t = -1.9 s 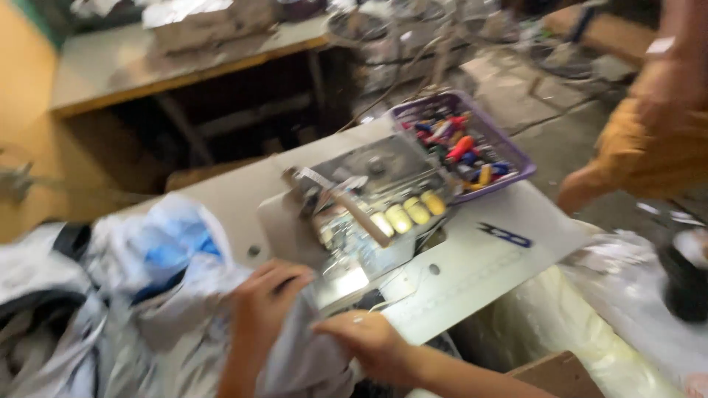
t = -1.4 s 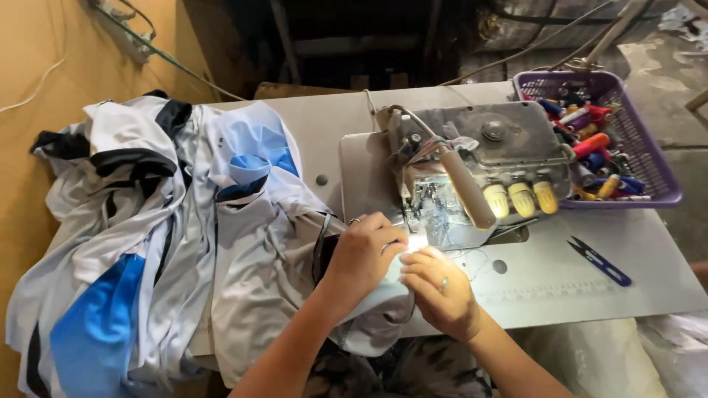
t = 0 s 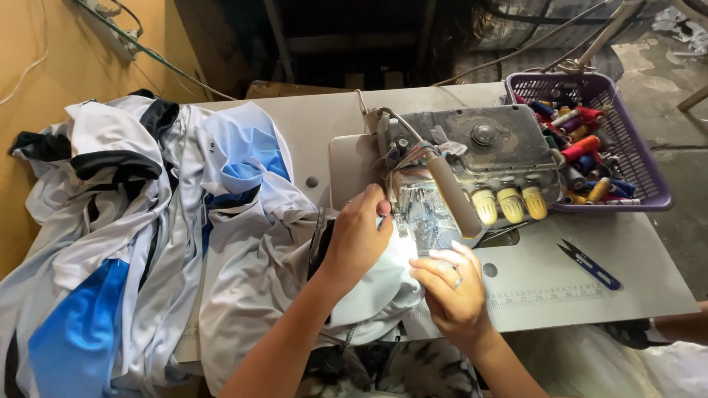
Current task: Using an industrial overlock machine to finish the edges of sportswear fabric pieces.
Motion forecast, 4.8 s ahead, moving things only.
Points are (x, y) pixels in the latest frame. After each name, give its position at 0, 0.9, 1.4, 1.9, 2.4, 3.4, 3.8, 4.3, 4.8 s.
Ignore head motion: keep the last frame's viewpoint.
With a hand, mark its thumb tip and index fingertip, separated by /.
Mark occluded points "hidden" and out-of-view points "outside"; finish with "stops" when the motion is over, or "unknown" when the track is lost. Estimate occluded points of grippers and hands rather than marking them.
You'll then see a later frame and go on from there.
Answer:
white jersey with black cuffs and blue panel: (277, 245) (280, 241) (284, 243) (287, 245) (291, 238) (289, 223) (287, 219) (286, 227) (290, 248)
left hand: (378, 214)/(378, 213) (355, 304)/(337, 287) (329, 313)/(310, 304) (379, 285)/(383, 258) (387, 265)/(397, 274) (343, 265)/(339, 254) (333, 244)/(333, 248) (379, 288)/(365, 282) (304, 228)/(302, 224)
right hand: (430, 278)/(415, 274) (410, 261)/(411, 266) (408, 269)/(400, 278) (428, 312)/(420, 299) (433, 342)/(426, 330) (406, 259)/(408, 259) (394, 277)/(400, 274) (416, 282)/(408, 260) (390, 284)/(389, 277)

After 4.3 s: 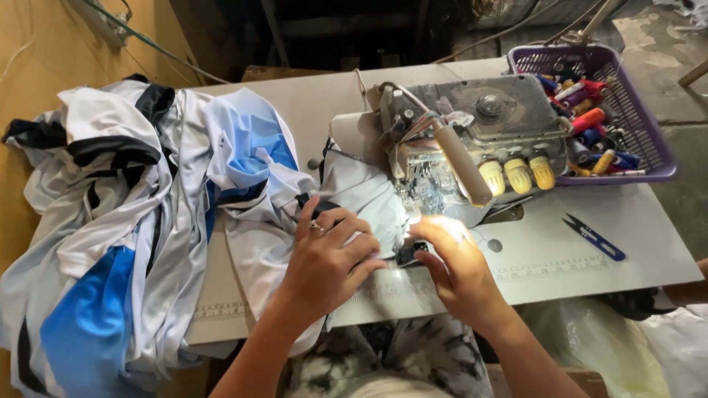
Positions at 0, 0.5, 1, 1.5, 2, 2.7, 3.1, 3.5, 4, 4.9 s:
white jersey with black cuffs and blue panel: (290, 201) (294, 222) (293, 211) (296, 208) (291, 207) (293, 212) (297, 214) (293, 216) (297, 219) (299, 221)
left hand: (385, 260)/(371, 253) (308, 201)/(306, 197) (351, 265)/(349, 264) (391, 242)/(406, 247) (398, 261)/(385, 197) (341, 200)/(334, 198) (357, 277)/(352, 232) (360, 287)/(364, 288) (378, 236)/(397, 236) (388, 285)/(416, 279)
right hand: (422, 252)/(414, 230) (395, 256)/(394, 249) (403, 267)/(408, 268) (422, 294)/(418, 290) (409, 245)/(408, 244) (410, 231)/(408, 228) (402, 238)/(403, 241) (414, 249)/(399, 250) (417, 284)/(413, 280) (422, 261)/(412, 257)

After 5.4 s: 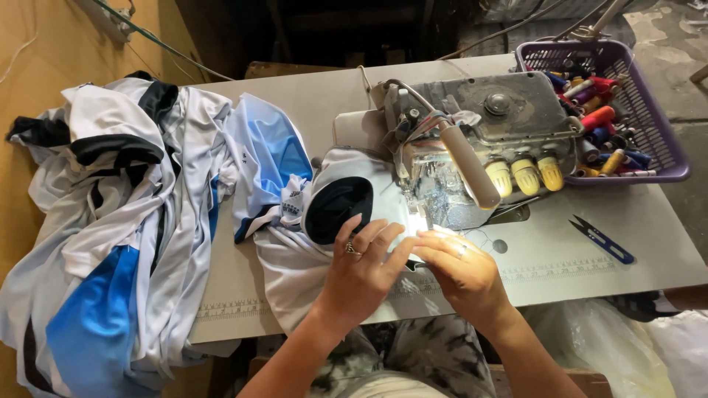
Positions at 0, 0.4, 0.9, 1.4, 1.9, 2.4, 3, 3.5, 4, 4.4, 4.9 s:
white jersey with black cuffs and blue panel: (304, 210) (300, 209) (298, 207) (301, 210) (307, 219) (304, 216) (239, 251) (179, 359) (308, 374) (299, 359) (304, 322)
blue thread snips: (603, 240) (603, 240) (603, 240) (594, 236) (457, 260) (400, 200) (544, 250) stops
left hand: (398, 244)/(408, 242) (400, 231)/(409, 231) (390, 200)/(396, 211) (378, 193)/(394, 175) (329, 205)/(328, 185) (330, 228)/(332, 209) (163, 241)/(168, 239) unknown
right hand: (425, 257)/(414, 251) (418, 238)/(411, 241) (421, 240)/(413, 226) (579, 237)/(587, 220) (452, 275)/(446, 243) (417, 200)/(410, 190) (389, 316)/(382, 303) (128, 283)/(109, 282) (354, 319)/(353, 302) (347, 328)/(356, 279) (369, 295)/(364, 277)

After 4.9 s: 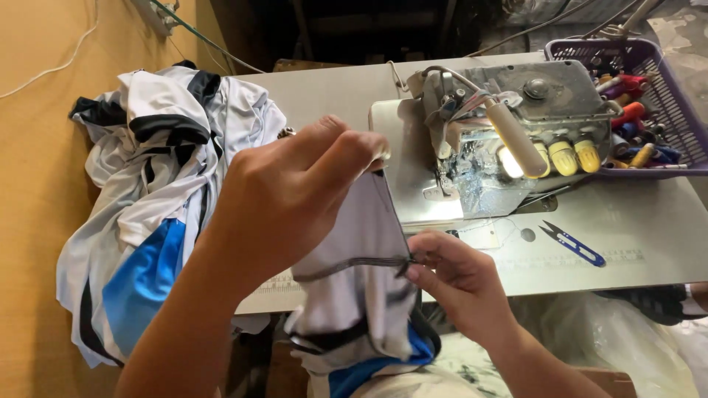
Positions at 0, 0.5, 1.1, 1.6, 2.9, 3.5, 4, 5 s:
white jersey with black cuffs and blue panel: (360, 287) (367, 278) (379, 275) (383, 287) (404, 269) (402, 264) stops
blue thread snips: (574, 244) (574, 244) (574, 244) (574, 244) (574, 244) (574, 244) (574, 244) (443, 190)
left hand: (353, 150)/(371, 152) (383, 156)/(381, 149) (407, 167)/(404, 161) (421, 170)/(423, 167) (432, 219)/(447, 203) (430, 204)/(430, 186) (421, 174)/(421, 142) (414, 173)/(408, 175)
right hand: (411, 271)/(407, 254) (410, 263)/(406, 248) (410, 273)/(420, 245) (431, 266)/(429, 264) (456, 276)/(460, 281) (451, 257)/(455, 260) (447, 256)/(452, 260) (441, 197)/(443, 178)

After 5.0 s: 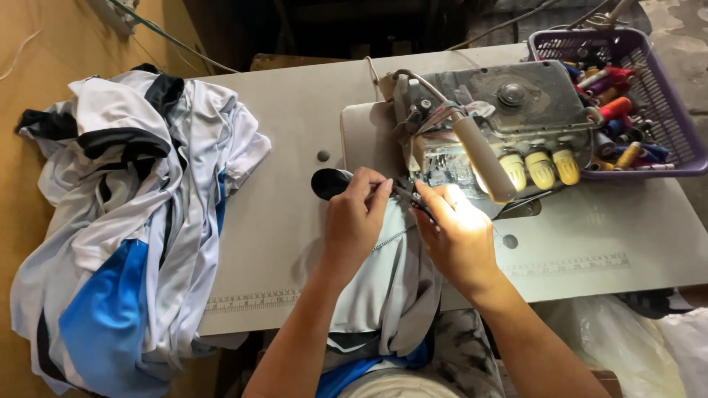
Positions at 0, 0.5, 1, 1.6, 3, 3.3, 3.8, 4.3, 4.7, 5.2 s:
white jersey with black cuffs and blue panel: (378, 282) (384, 260) (365, 283) (340, 274) (343, 278) (342, 285) (351, 282) (352, 272) (354, 267) (344, 243)
blue thread snips: (418, 202) (504, 234) (540, 246) stops
left hand: (388, 182)/(382, 185) (309, 354)/(333, 346) (306, 313)/(294, 301) (419, 303)/(404, 288) (426, 339)/(430, 335) (411, 224)/(408, 220) (411, 223)/(412, 211) (407, 197)/(401, 188) (399, 177)/(391, 173) (377, 338)/(372, 342)
right hand: (418, 207)/(419, 188) (493, 232)/(497, 214) (430, 302)/(426, 303) (417, 242)/(431, 227) (436, 270)/(422, 282) (424, 273)/(425, 281) (443, 287)/(442, 287) (427, 271)/(434, 278) (423, 266)/(444, 275) (415, 344)/(420, 327)

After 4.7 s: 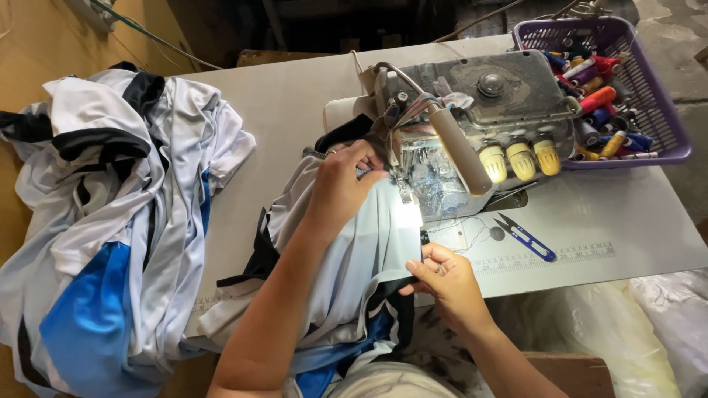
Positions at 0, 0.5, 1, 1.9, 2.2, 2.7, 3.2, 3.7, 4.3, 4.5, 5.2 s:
white jersey with black cuffs and blue panel: (337, 265) (330, 240) (316, 270) (279, 286) (255, 309) (244, 308) (144, 256) (105, 329) (274, 276) (311, 254) (311, 225)
left hand: (382, 174)/(374, 170) (364, 336)/(359, 340) (275, 357)/(270, 353) outside outside outside outside outside (272, 177)/(287, 171) (379, 197)/(381, 196) (357, 134)/(359, 128)
right hand: (408, 262)/(429, 271) (403, 341)/(407, 323) outside outside outside outside (213, 351)/(207, 340) (281, 239)/(265, 208) (388, 364)/(382, 363) (412, 357)/(409, 362) (422, 269)/(417, 273)

